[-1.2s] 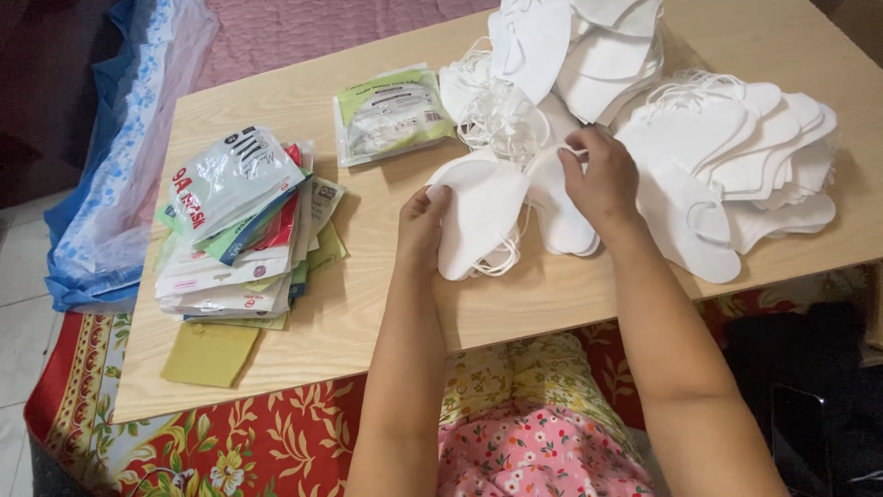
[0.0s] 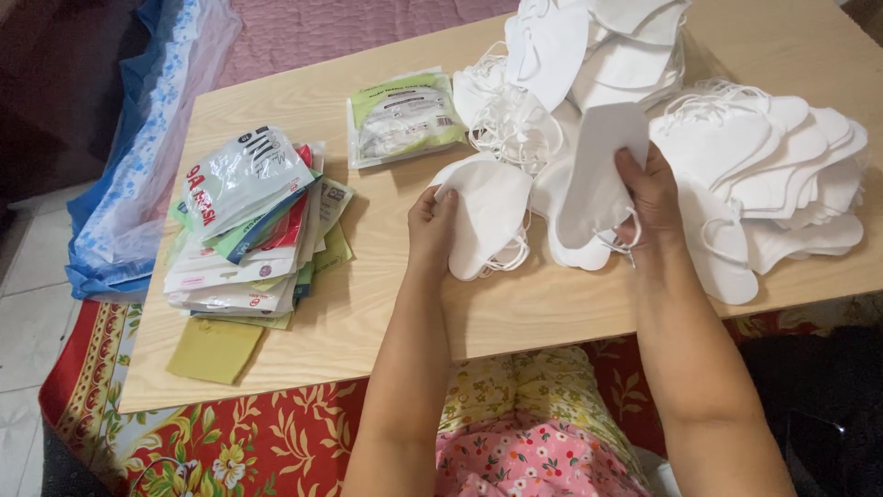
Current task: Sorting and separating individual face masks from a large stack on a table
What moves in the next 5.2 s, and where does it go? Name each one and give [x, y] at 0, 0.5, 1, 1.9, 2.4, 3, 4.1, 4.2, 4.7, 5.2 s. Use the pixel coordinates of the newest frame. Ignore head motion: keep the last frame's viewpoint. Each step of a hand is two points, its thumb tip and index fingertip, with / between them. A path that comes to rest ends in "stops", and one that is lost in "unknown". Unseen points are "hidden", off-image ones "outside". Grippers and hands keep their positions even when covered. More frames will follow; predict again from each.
white folded face mask: [602, 173] [485, 213] [478, 213] [478, 211] [477, 210] [483, 215] hidden hidden hidden hidden
white folded face mask: hidden [569, 221] [569, 221] [569, 221] [572, 226] [598, 193] [477, 211] [476, 210] [477, 223] hidden
white folded face mask: hidden hidden hidden hidden hidden hidden [568, 225] [568, 225] [540, 213] [492, 215]
right hand: [608, 150]/[617, 138] [574, 172]/[585, 158] [564, 195]/[584, 177] [580, 167]/[581, 167] [557, 195]/[569, 165] [636, 137]/[640, 146] [558, 193]/[569, 187] [561, 190]/[567, 187] [541, 168]/[551, 163] [574, 164]/[580, 149]

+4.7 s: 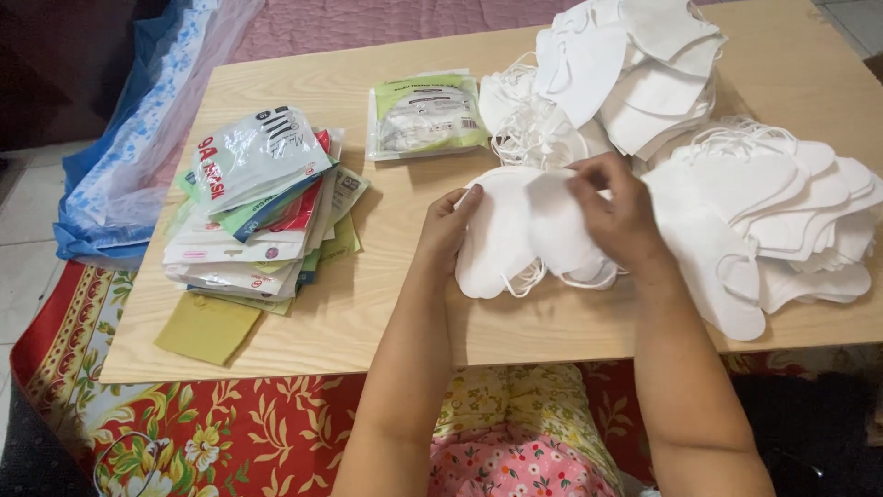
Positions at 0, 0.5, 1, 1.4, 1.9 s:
white folded face mask: [564, 225] [513, 222] [511, 221] [496, 217] hidden
white folded face mask: hidden [589, 223] [589, 223] [562, 192] [515, 224]
right hand: [571, 181]/[581, 178] [598, 182]/[605, 167] [621, 169]/[620, 165] [614, 138]/[614, 138] [591, 196]/[608, 174]

